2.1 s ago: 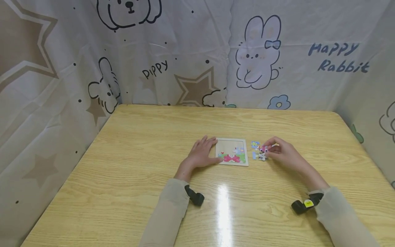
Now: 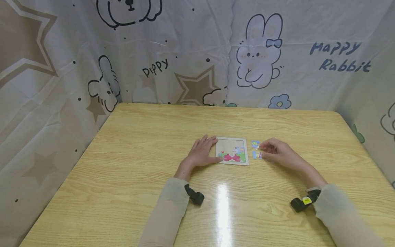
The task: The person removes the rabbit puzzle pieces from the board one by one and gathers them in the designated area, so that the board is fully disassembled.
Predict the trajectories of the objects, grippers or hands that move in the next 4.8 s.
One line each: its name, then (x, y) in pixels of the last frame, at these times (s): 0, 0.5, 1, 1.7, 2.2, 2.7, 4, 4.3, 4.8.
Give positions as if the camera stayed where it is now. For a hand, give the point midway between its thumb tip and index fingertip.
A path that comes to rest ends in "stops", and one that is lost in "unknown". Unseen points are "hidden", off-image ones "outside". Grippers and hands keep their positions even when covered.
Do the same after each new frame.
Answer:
pale blue and white puzzle piece: (239, 150) (240, 150) (239, 151) (241, 150) (245, 151) (257, 152) (283, 155) stops
right hand: (259, 150) (240, 148) (238, 149) (241, 147) (245, 146) (256, 147) (282, 150) stops

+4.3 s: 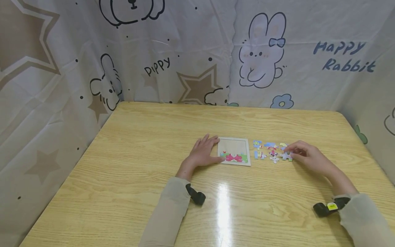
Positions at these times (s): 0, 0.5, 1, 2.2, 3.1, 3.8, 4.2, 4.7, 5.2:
green corner puzzle piece with red edge: (225, 156) (225, 156) (225, 156) (225, 156) (225, 157) (224, 155) (228, 155) (238, 157) (246, 158)
right hand: (285, 151) (285, 153) (284, 153) (235, 151) (225, 154) (223, 152) (227, 151) (238, 152) (247, 154)

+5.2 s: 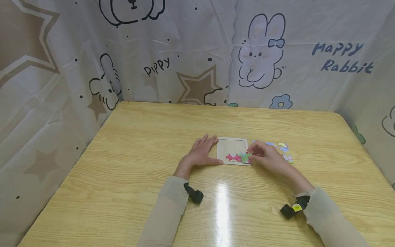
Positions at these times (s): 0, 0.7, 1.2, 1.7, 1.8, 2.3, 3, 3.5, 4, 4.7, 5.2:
green corner puzzle piece with red edge: (246, 158) (256, 161) (260, 163) (260, 166) stops
right hand: (246, 154) (255, 157) (260, 158) (259, 162) (259, 162) (258, 163) (244, 157) (232, 154) (231, 155) (232, 154) (237, 154)

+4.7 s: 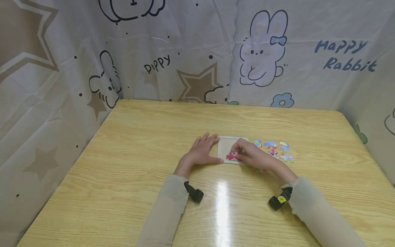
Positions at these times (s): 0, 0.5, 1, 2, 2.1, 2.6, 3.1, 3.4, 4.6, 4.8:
red and white puzzle piece: (234, 156) (239, 156) (250, 159) (273, 165) (274, 166) (276, 166) (276, 168) stops
right hand: (233, 153) (238, 153) (249, 156) (271, 161) (272, 161) (274, 163) (273, 164) (272, 163) (242, 155) (242, 155)

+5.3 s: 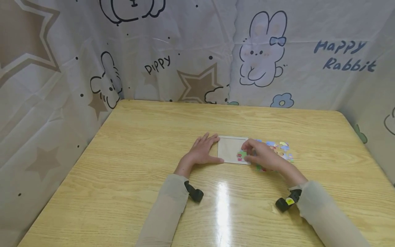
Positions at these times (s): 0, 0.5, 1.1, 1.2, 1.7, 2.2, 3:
green corner puzzle piece with pink patches: (242, 156) (244, 156) (258, 158) (261, 158) (272, 161) (284, 164) hidden
right hand: (242, 153) (245, 152) (259, 154) (262, 155) (272, 157) (284, 160) unknown

